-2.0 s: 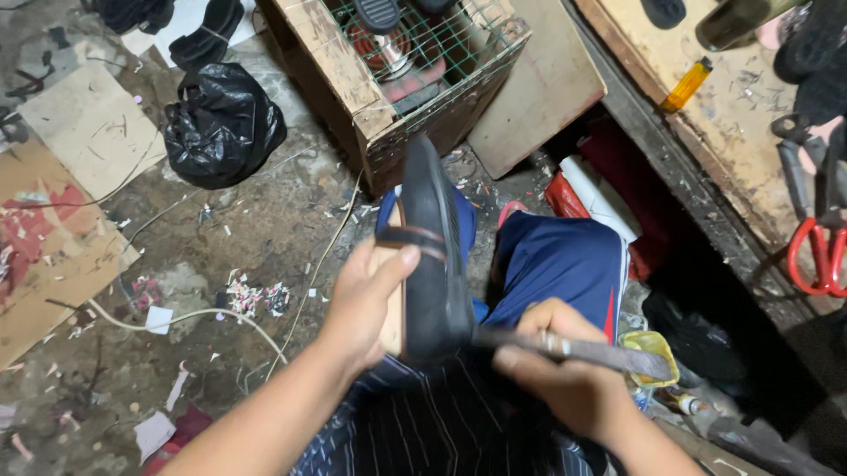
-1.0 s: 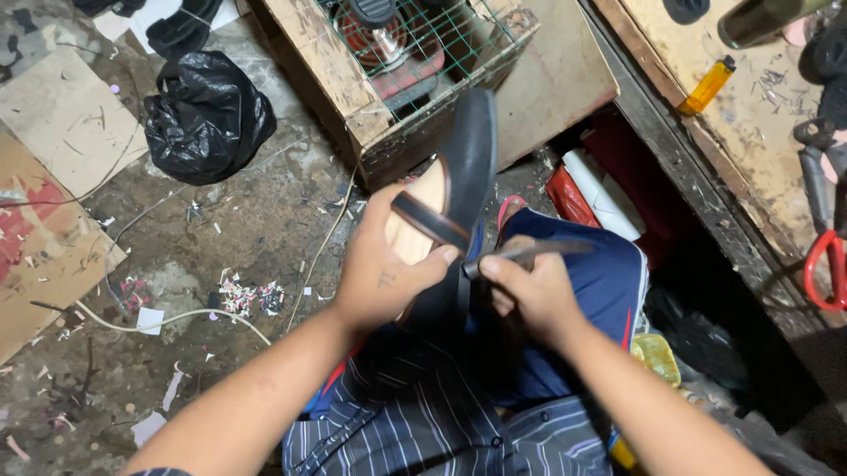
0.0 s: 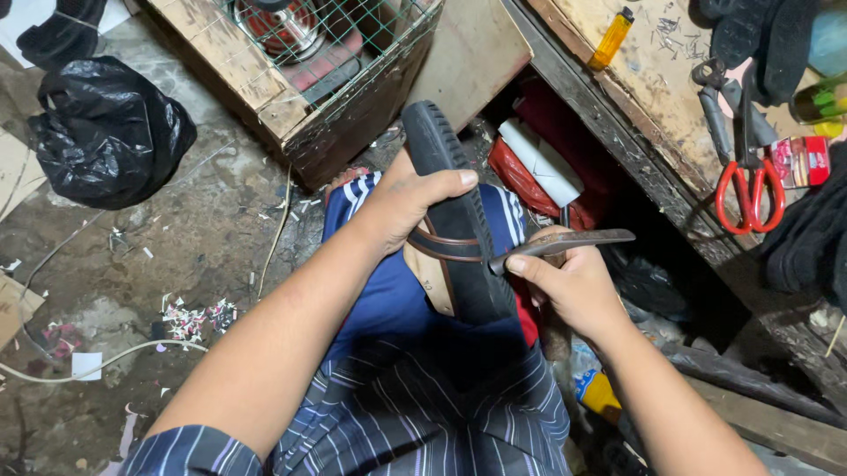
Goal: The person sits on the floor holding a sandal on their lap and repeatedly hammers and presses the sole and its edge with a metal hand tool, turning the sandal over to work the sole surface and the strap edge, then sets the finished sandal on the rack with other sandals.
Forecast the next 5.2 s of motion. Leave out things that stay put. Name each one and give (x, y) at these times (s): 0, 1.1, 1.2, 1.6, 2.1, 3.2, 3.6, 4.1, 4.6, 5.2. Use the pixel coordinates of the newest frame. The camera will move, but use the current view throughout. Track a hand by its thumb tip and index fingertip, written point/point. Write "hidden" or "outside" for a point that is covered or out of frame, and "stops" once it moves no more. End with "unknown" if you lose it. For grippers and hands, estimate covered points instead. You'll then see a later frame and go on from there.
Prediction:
black strap shoe on a wooden last: (450, 222) (447, 215) (440, 221) (394, 244) (398, 241) (477, 231) (506, 225) (497, 215) (399, 267) (399, 272)
metal cobbler's hammer with wooden handle: (559, 245) (556, 259) (561, 277) (488, 340) (471, 339) (587, 340) (559, 356) (585, 339) (478, 325) (490, 261)
left hand: (468, 174)/(464, 152) (463, 162)/(450, 144) (456, 166)/(454, 157) (406, 170)/(415, 159) (433, 175)/(392, 136) (469, 287)/(478, 213) (485, 289)/(486, 222) (475, 279)/(483, 199) (399, 192)/(392, 169) (405, 193)/(391, 177)
right hand: (515, 267)/(525, 266) (501, 285)/(527, 281) (499, 304)/(531, 302) (435, 312)/(463, 310) (432, 324)/(448, 319) (523, 312)/(555, 320) (506, 334)/(525, 333) (527, 305)/(552, 311) (459, 343)/(484, 324) (460, 280)/(474, 298)

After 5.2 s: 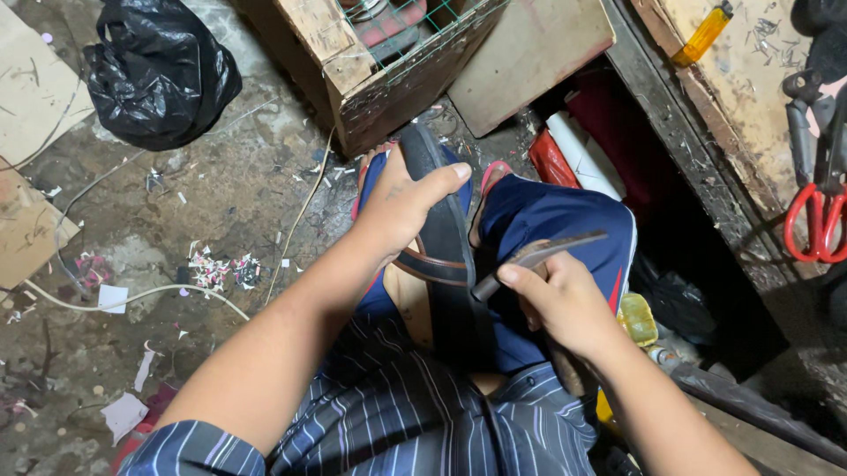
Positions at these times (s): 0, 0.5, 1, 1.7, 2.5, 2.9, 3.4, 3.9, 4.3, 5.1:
black strap shoe on a wooden last: (442, 251) (446, 265) (446, 258) (454, 268) (441, 255) (443, 257) (444, 260) (446, 266) (461, 263) (502, 251)
metal cobbler's hammer with wooden handle: (536, 254) (571, 291) (548, 258) (562, 278) (534, 237) (547, 259) (554, 245) (549, 179) (563, 137) (643, 253)
left hand: (462, 171)/(447, 153) (439, 177)/(439, 180) (457, 185)/(454, 181) (489, 186)/(476, 194) (444, 163)/(449, 172) (452, 133)/(462, 145) (446, 122)/(457, 159) (450, 128)/(461, 166) (469, 135)/(471, 144) (453, 238)/(434, 199)
right hand: (502, 269)/(512, 289) (515, 296)/(537, 295) (486, 272)/(501, 274) (519, 290)/(536, 295) (478, 236)/(508, 233) (498, 255)/(521, 255) (503, 247)/(523, 247) (496, 187)/(510, 192) (519, 135)/(532, 133) (624, 246)/(617, 249)

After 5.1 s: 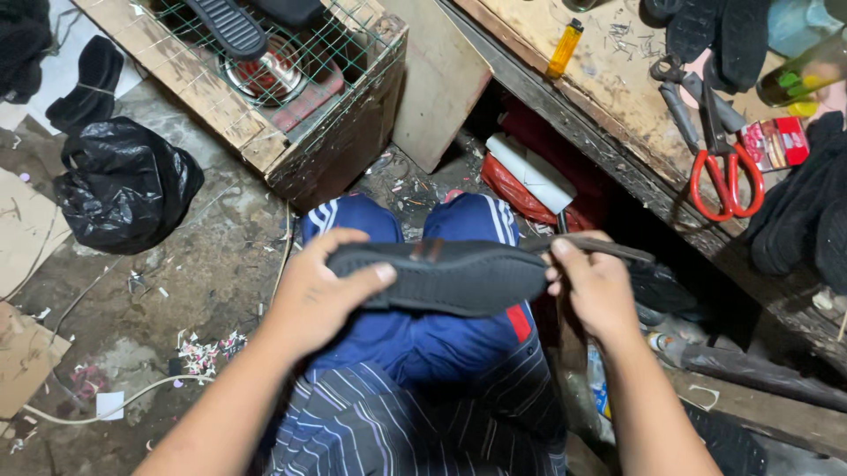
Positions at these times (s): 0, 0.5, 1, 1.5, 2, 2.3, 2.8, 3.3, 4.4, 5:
black strap shoe on a wooden last: (439, 276) (426, 258) (418, 260) (407, 256) (429, 234) (439, 233) (427, 227) (434, 229) (445, 234) (452, 241)
metal cobbler's hammer with wooden handle: (582, 247) (558, 240) (536, 256) (501, 260) (549, 255) (560, 280) (520, 269) (538, 224) (500, 254) (531, 266)
left hand: (387, 274)/(370, 243) (384, 255)/(367, 236) (381, 258)/(362, 238) (380, 255)/(354, 225) (384, 220)/(376, 212) (391, 216)/(387, 214) (391, 218)/(383, 212) (401, 218)/(385, 203) (398, 228)/(387, 207) (394, 237)/(364, 189)
right hand: (562, 245)/(560, 249) (500, 254)/(526, 238) (472, 270)/(489, 248) (437, 271)/(461, 258) (488, 272)/(516, 257) (494, 280)/(518, 267) (449, 271)/(469, 248) (482, 256)/(498, 244) (498, 307)/(520, 277) (534, 325)/(561, 301)

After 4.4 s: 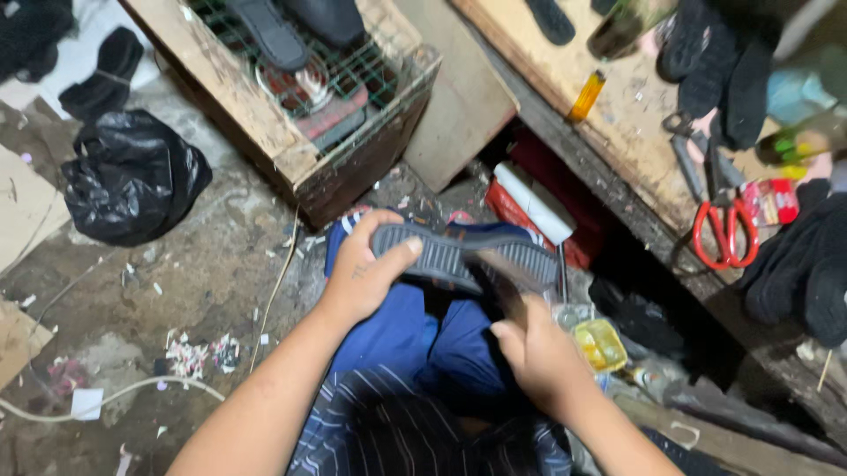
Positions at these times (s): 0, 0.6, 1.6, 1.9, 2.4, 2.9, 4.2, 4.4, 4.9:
black strap shoe on a wooden last: (461, 258) (467, 265) (456, 267) (470, 244) (514, 288) (503, 276) (525, 265) (500, 259) (454, 298)
metal cobbler's hammer with wooden handle: (507, 280) (533, 294) (570, 323) (542, 348) hidden hidden (496, 366) (503, 356) (630, 334)
left hand: (416, 248)/(406, 227) (412, 257)/(388, 207) (472, 269)/(523, 244) (477, 298)/(490, 200) (474, 226)/(521, 219) (455, 212)/(511, 218) (548, 278)/(510, 176) (523, 281)/(504, 189) (492, 335)/(488, 269)
right hand: (504, 332)/(526, 305) (535, 352)/(562, 331) (608, 380)/(599, 381) (536, 444)/(544, 418) (528, 409)/(528, 345) (521, 374)/(508, 315) (521, 337)/(526, 315) (501, 382)/(523, 357) (578, 342)/(575, 327)

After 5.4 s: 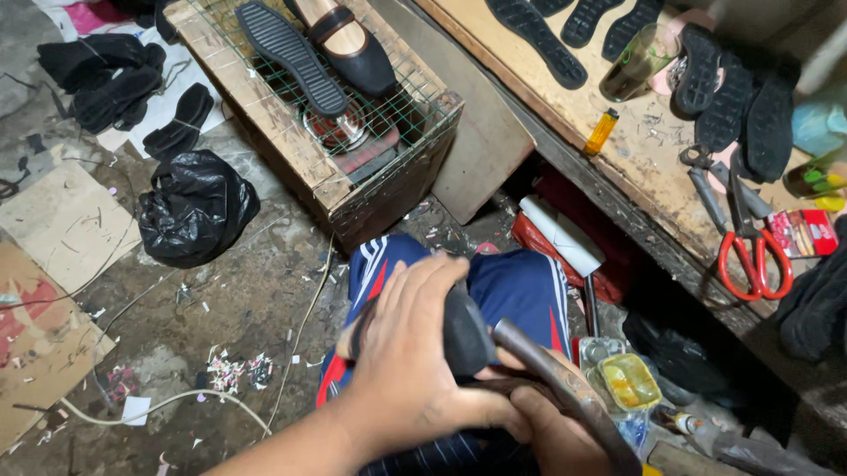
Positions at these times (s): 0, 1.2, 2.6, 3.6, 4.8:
black strap shoe on a wooden last: (443, 333) (427, 303) (416, 309) (409, 355) (385, 269)
metal cobbler's hammer with wooden handle: (562, 390) (590, 357) (544, 384) (530, 284) (534, 405)
left hand: (497, 363)/(470, 269) (476, 351)/(484, 292) (350, 183)/(363, 200) (402, 251)/(405, 263) (266, 169)/(296, 178)
right hand: (520, 383)/(509, 335) (506, 356)/(531, 363) (546, 408)/(557, 387) (456, 300)/(467, 303) (522, 435)/(542, 407)

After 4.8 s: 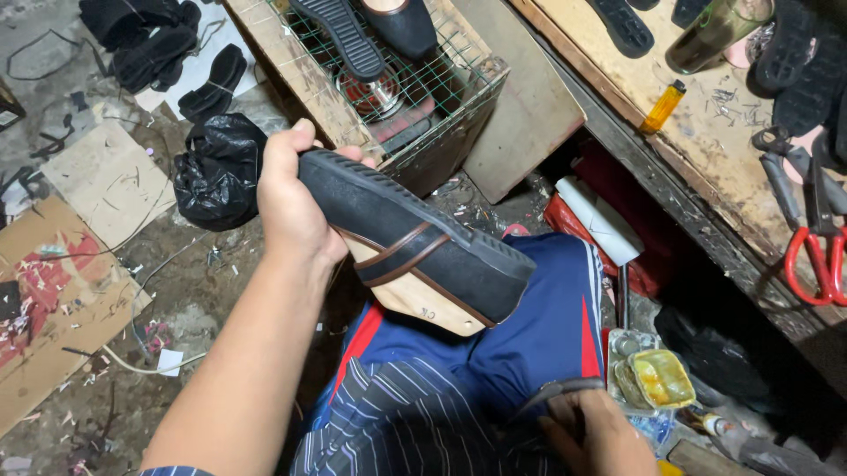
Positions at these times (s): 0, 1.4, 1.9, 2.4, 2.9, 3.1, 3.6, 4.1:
black strap shoe on a wooden last: (417, 245) (517, 267) (518, 264) (515, 264) (503, 260) (504, 255) (489, 280) (492, 277)
metal cobbler's hammer with wooden handle: (560, 394) (596, 373) (576, 368) (568, 380) (567, 383) (547, 392) (566, 388) (564, 392)
left hand: (300, 132)/(330, 143) (495, 290)/(513, 278) (494, 282)/(512, 278) (494, 279)/(512, 275) (486, 266)/(508, 274) (486, 258)/(508, 268) (479, 274)/(506, 284) (483, 268)/(508, 276)
right hand: (544, 423)/(568, 397) (562, 371)/(569, 361) (535, 365)/(554, 379) (539, 380)/(559, 388) (539, 385)/(556, 391) (518, 373)/(544, 379) (526, 374)/(553, 383) (529, 374)/(557, 381)

